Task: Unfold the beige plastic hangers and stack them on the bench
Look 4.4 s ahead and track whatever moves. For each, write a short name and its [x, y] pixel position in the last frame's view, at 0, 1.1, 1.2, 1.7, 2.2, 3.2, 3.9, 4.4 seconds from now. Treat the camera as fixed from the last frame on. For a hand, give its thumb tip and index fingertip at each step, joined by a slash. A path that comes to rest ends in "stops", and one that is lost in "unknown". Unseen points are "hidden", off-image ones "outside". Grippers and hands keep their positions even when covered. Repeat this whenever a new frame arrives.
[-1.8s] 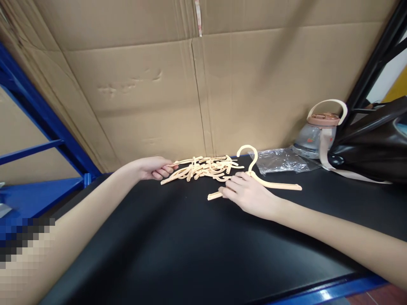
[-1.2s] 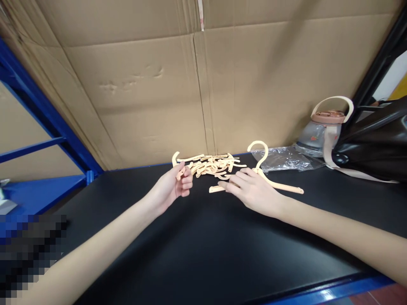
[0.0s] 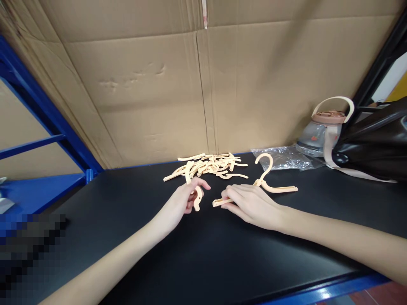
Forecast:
beige notched hanger end piece: [194, 186] [191, 186] [191, 186] [193, 183] [195, 185] [199, 189] [199, 191] [201, 193]
left hand: [202, 180]/[208, 192] [203, 181]/[196, 194] [205, 182]/[198, 191] [208, 189]/[209, 190] [212, 191]/[211, 196] [214, 201]/[211, 205] [214, 207]/[217, 204] [216, 210]/[218, 212]
right hand: [223, 204]/[227, 203] [223, 206]/[229, 207] [223, 206]/[228, 207] [224, 204]/[227, 205] [225, 198]/[229, 198] [223, 205]/[230, 204] [223, 209]/[230, 208] [224, 213]/[231, 212]

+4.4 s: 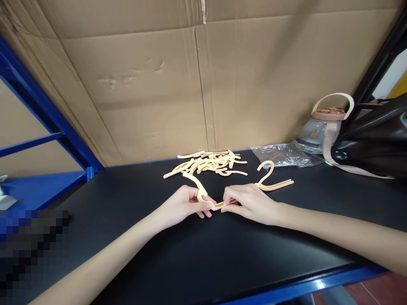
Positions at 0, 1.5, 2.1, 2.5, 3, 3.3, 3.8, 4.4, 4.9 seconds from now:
beige notched hanger end piece: [200, 189] [204, 184] [195, 193] [197, 201] [199, 203] [194, 197] [195, 202] [199, 196] [198, 201]
left hand: [216, 206]/[218, 208] [216, 194]/[215, 200] [216, 194]/[215, 193] [210, 198]/[218, 194] [216, 197]/[218, 199] [212, 195]/[211, 197] [212, 195]/[214, 197] [219, 194]/[218, 198] [215, 196]/[217, 198]
right hand: [223, 208]/[230, 208] [221, 200]/[229, 200] [221, 200]/[230, 200] [221, 199]/[230, 200] [219, 200]/[229, 200] [221, 197]/[231, 196] stops

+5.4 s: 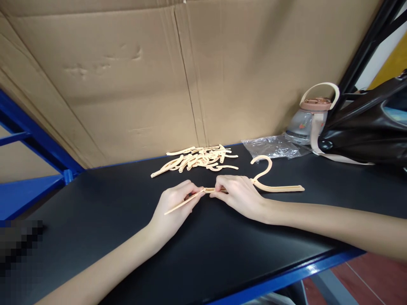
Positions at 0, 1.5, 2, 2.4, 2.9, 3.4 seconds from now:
beige plastic hanger body with hook: [254, 180] [253, 181] [251, 182] [246, 177] [213, 155] [211, 146]
beige notched hanger end piece: [186, 202] [185, 192] [181, 191] [175, 182] [136, 156] [123, 148]
left hand: [202, 192]/[202, 199] [205, 194]/[204, 198] [204, 201]/[204, 202] [200, 188]/[200, 191] [158, 157]/[164, 157] [193, 181]/[197, 182]
right hand: [213, 193]/[221, 195] [213, 194]/[220, 196] [210, 199]/[218, 200] [209, 198]/[206, 188] [220, 168]/[218, 155] [222, 164]/[221, 173]

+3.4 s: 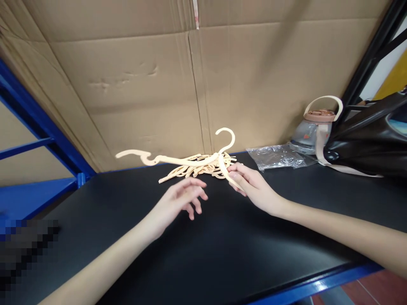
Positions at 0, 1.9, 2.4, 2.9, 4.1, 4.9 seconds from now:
beige plastic hanger body with hook: [220, 154] [189, 190] [189, 191] [185, 185] [175, 180] [187, 191]
beige notched hanger end piece: [141, 155] [116, 223] [115, 224] [113, 221] [118, 210] [135, 187]
beige notched hanger end piece: [230, 174] [230, 174] [230, 174] [230, 174] [237, 176] [240, 186]
left hand: [202, 188]/[205, 188] [199, 188]/[190, 207] [200, 188]/[191, 207] [196, 184]/[188, 203] [185, 177]/[182, 195] [221, 193]/[227, 188]

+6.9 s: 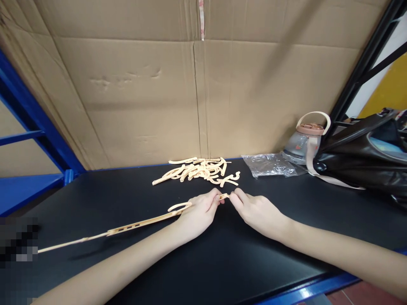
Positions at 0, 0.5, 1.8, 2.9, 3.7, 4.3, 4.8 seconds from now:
beige plastic hanger body with hook: [181, 212] [184, 210] [230, 113] [231, 115] [223, 134] [217, 141] [212, 138]
beige notched hanger end piece: [75, 242] [104, 219] [155, 107] [164, 114] [164, 137] [163, 146] [161, 144]
beige notched hanger end piece: [228, 196] [230, 205] [269, 164] [271, 158] [263, 162] [257, 167] [248, 159]
pile of beige hanger parts: [196, 171] [196, 171] [198, 170] [186, 180] [175, 190] [178, 192] [179, 195]
short curved beige hanger arm: hidden hidden [166, 177] [140, 191] [123, 211] stops
left hand: [220, 195]/[221, 206] [222, 202]/[223, 211] [217, 180]/[218, 169] [252, 180]/[241, 166] [202, 164]/[194, 155] [191, 179]/[192, 163] [192, 186]/[197, 172]
right hand: [242, 199]/[235, 204] [242, 205]/[239, 210] [260, 157]/[265, 168] [262, 155]/[266, 164] [254, 162]/[265, 172] [249, 166]/[258, 176] [240, 159]/[251, 168]

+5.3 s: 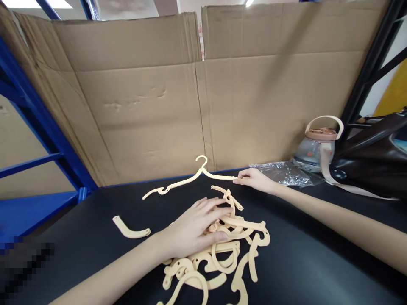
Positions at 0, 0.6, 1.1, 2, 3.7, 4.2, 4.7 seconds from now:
beige plastic hanger body with hook: [202, 169] [202, 179] stops
beige notched hanger end piece: [157, 191] [155, 195] [161, 192] [161, 195] [154, 201] stops
beige notched hanger end piece: [240, 179] [240, 184] [247, 182] [247, 187] [250, 186] stops
left hand: [227, 236]/[234, 210] [228, 206]/[226, 200] [167, 193]/[168, 193] [166, 198]/[164, 197] unknown
right hand: [233, 179]/[244, 184] [231, 186]/[238, 189] [247, 174]/[248, 180] [252, 184]/[253, 185] unknown

